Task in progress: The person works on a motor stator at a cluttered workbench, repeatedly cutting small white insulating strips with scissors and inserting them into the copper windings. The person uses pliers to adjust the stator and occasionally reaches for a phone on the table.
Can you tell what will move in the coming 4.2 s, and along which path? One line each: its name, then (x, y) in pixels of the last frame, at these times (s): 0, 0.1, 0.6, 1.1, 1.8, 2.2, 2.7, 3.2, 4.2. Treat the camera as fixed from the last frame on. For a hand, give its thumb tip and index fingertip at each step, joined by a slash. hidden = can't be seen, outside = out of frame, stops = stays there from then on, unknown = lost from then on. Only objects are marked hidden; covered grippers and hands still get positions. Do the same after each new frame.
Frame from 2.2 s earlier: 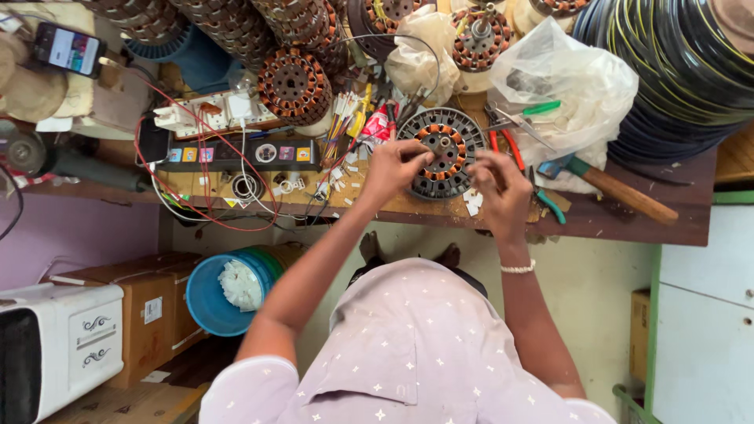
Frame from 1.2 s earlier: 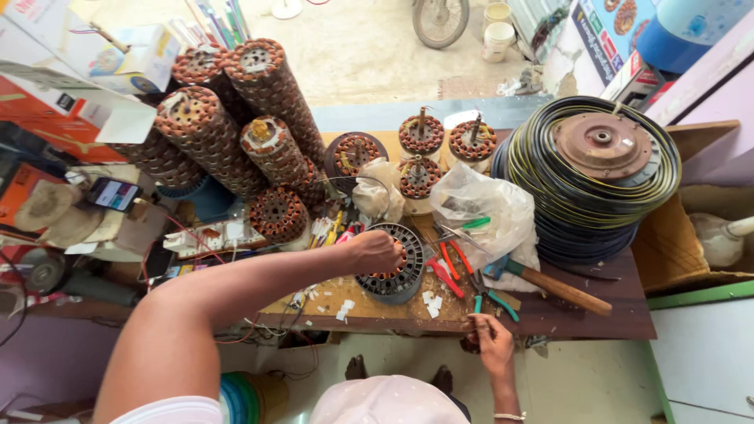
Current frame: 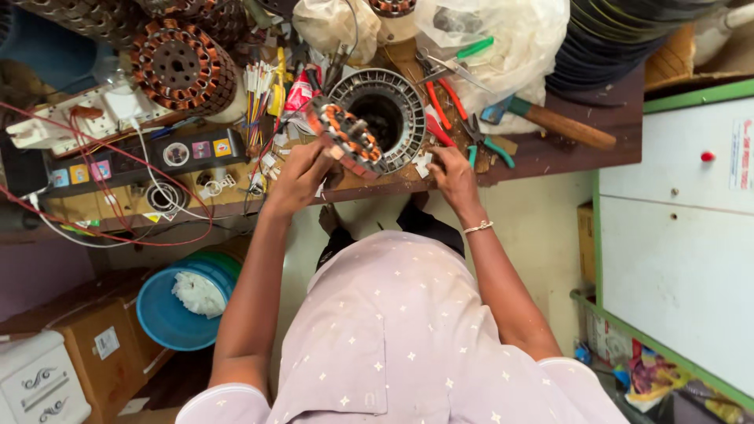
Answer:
steel scissors: (454, 69) (454, 69) (454, 69) (454, 69) (464, 65) (571, 131) (398, 199) (480, 187) (443, 205)
small white insulating strip: hidden hidden (447, 166) (425, 206) (384, 230) (388, 165) (393, 137) (417, 147) (425, 158)
left hand: (332, 155)/(333, 171) (341, 151)/(343, 161) (341, 140)/(341, 119) (427, 210)/(423, 190) (377, 234)/(378, 231) (385, 171)/(392, 156) (401, 140)/(394, 122) (417, 144)/(420, 133) (428, 157)/(429, 150)
right hand: (430, 164)/(432, 150) (425, 167)/(427, 151) (454, 163)/(452, 157) (444, 195)/(439, 189) (505, 62)/(478, 55) (584, 121)/(569, 134) (443, 206)/(448, 195) (455, 232)/(453, 200) (448, 262)/(432, 213)

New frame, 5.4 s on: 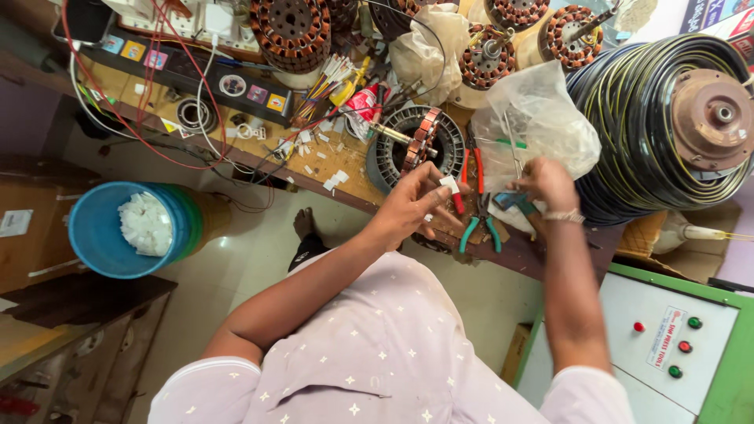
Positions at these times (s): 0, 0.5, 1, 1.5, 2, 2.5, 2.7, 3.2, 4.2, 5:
copper-wound stator with shaft: (422, 144) (422, 144) (422, 144) (422, 144) (426, 143) (436, 132) (428, 133) (428, 144) stops
small white insulating strip: (449, 185) (449, 218) (462, 220) (446, 200) (448, 164) (450, 129) (450, 129) hidden hidden hidden
small white insulating strip: hidden hidden hidden hidden hidden hidden hidden hidden (431, 236) (442, 200)
left hand: (446, 190)/(443, 190) (441, 218)/(441, 213) (446, 245)/(450, 234) (426, 198)/(426, 202) (425, 164)/(427, 122) (428, 157)/(430, 116) (438, 143)/(425, 116) (434, 136)/(417, 124) (430, 246)/(432, 231) (422, 194)/(422, 181)
right hand: (510, 185)/(526, 182) (451, 226)/(450, 208) (448, 231)/(450, 228) (441, 205)/(443, 201) (434, 142)/(437, 142) (472, 198)/(468, 195) (442, 220)/(444, 217) (439, 213)/(446, 206) (435, 232)/(436, 226) (440, 205)/(442, 202)

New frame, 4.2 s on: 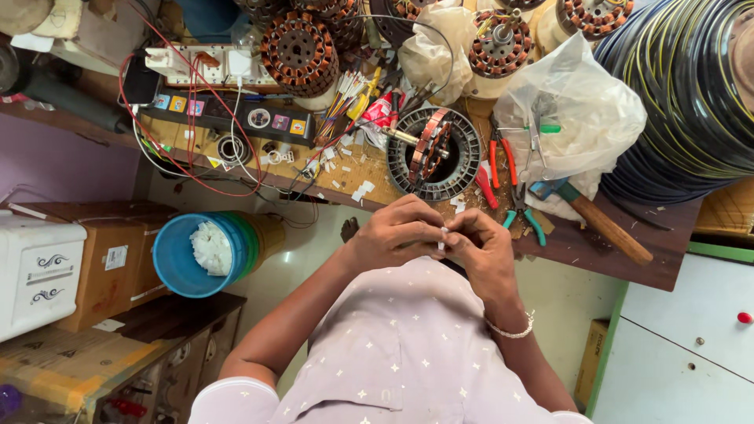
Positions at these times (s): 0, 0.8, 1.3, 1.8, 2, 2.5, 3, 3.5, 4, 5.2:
copper-wound stator with shaft: (431, 147) (431, 147) (428, 144) (421, 142) (420, 142) (430, 151) (421, 148) (417, 154) (415, 150) (423, 150)
small white insulating strip: (442, 239) (450, 201) hidden hidden hidden hidden hidden hidden hidden hidden
left hand: (440, 250)/(438, 234) (428, 198)/(425, 185) (422, 169)/(421, 135) (418, 169)/(418, 131) (417, 167)/(417, 129) (443, 163)/(427, 129) (436, 143)/(417, 139) (418, 167)/(408, 136) (417, 166)/(414, 137) (404, 136)/(397, 116)
right hand: (448, 234)/(449, 228) (449, 207)/(450, 204) (434, 146)/(438, 146) (430, 144)/(432, 140) (428, 143)/(427, 136) (452, 170)/(455, 153) (461, 187)/(452, 183) (432, 176)/(434, 155) (436, 180)/(428, 144) (461, 215)/(473, 197)

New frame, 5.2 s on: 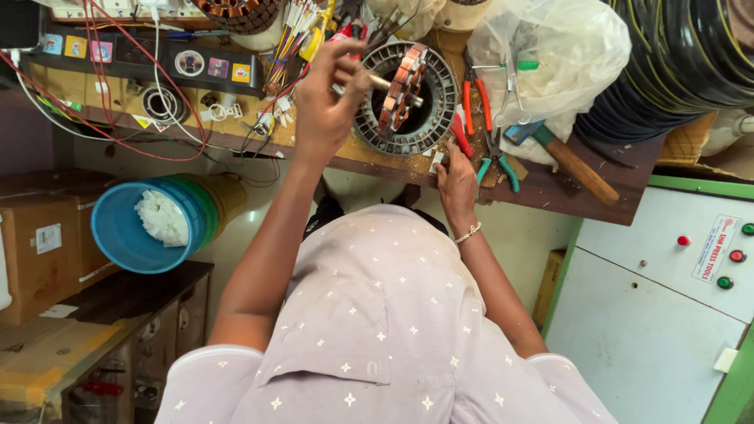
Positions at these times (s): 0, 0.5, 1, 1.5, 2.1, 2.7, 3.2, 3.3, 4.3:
small white insulating strip: (437, 158) (439, 160) (430, 191) (422, 182) (394, 93) hidden hidden hidden hidden
left hand: (374, 78)/(363, 52) (334, 141)/(358, 144) (424, 212)/(437, 191) (422, 195)/(399, 199) (393, 122)/(381, 70) (388, 117)/(391, 72) (386, 117)/(394, 68) (386, 116)/(395, 68) (428, 156)/(436, 132)
right hand: (436, 167)/(448, 146) (439, 171)/(446, 160) (435, 175)/(433, 170) (422, 197)/(428, 190) (400, 91)/(403, 90) (401, 85)/(408, 83) (401, 86)/(406, 77) (400, 87)/(407, 78) (443, 140)/(440, 129)

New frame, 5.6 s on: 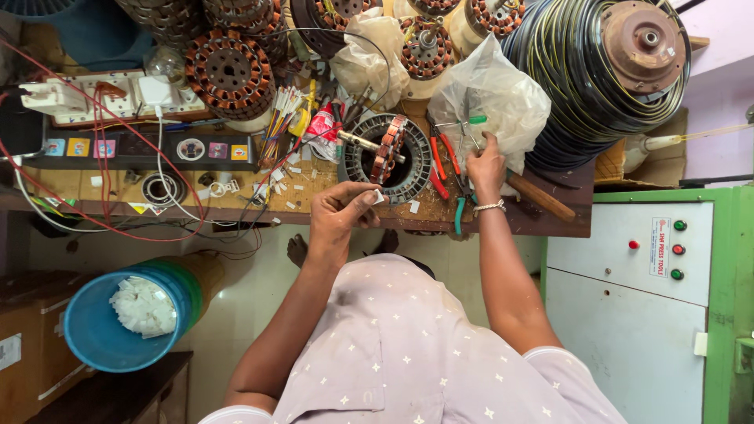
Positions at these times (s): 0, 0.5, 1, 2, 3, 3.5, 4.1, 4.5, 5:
steel scissors: (469, 130) (485, 193) (463, 245) (456, 250) (478, 160) (472, 185) stops
small white insulating strip: (377, 196) (411, 205) (448, 199) (445, 203) (417, 214) (427, 226) (424, 233) (424, 228) (408, 161)
left hand: (372, 196)/(376, 190) (407, 204)/(410, 199) (446, 195)/(445, 196) (446, 198)/(445, 199) (410, 216)/(403, 212) (419, 234)/(411, 223) (420, 250)/(427, 238) (416, 245)/(402, 243) (392, 189)/(390, 179)
right hand: (468, 152)/(488, 130) (481, 201)/(487, 181) (448, 295)/(427, 257) (439, 291)/(430, 261) (477, 184)/(486, 183) (430, 231)/(426, 220) (426, 227)/(424, 221) (422, 248)/(428, 242) (416, 169)/(417, 167)

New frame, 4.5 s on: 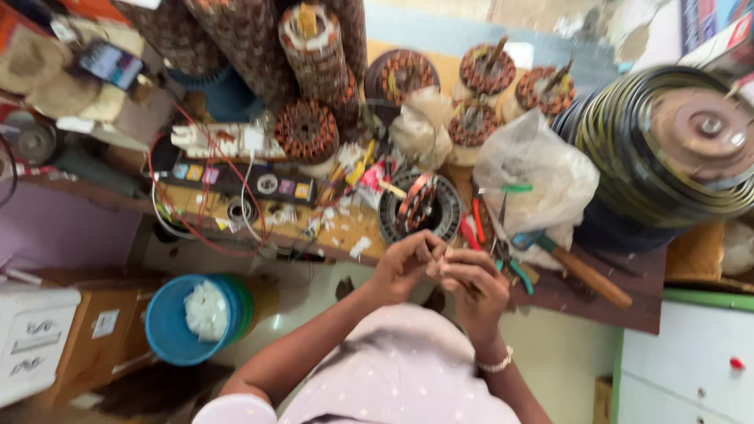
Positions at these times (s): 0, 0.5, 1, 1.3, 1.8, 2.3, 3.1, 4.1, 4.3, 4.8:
copper-wound stator with shaft: (417, 203) (427, 189) stops
steel scissors: (498, 230) (498, 230) (498, 230) (498, 230) (498, 230) (498, 230) (508, 217) (554, 254) (506, 263) (484, 274)
small white insulating strip: (445, 254) (441, 197) hidden hidden hidden hidden hidden hidden hidden hidden
small white insulating strip: hidden hidden hidden hidden (451, 257) (454, 256) (469, 243) (478, 272) (491, 246) (478, 232)
left hand: (437, 271)/(424, 266) (422, 218)/(421, 209) (416, 205)/(413, 170) (419, 205)/(419, 174) (429, 183)/(420, 177) (424, 179)/(412, 173) (462, 238)/(459, 229) (471, 269)/(476, 267) (486, 241)/(490, 238) (478, 228)/(477, 223)
right hand: (441, 272)/(447, 267) (448, 204)/(449, 203) (428, 186)/(432, 185) (430, 189)/(432, 184) (461, 266)/(461, 263) (451, 254)/(457, 245) (504, 235)/(508, 230) (514, 278)/(519, 269) (488, 299)/(485, 278) (469, 322)/(458, 285)

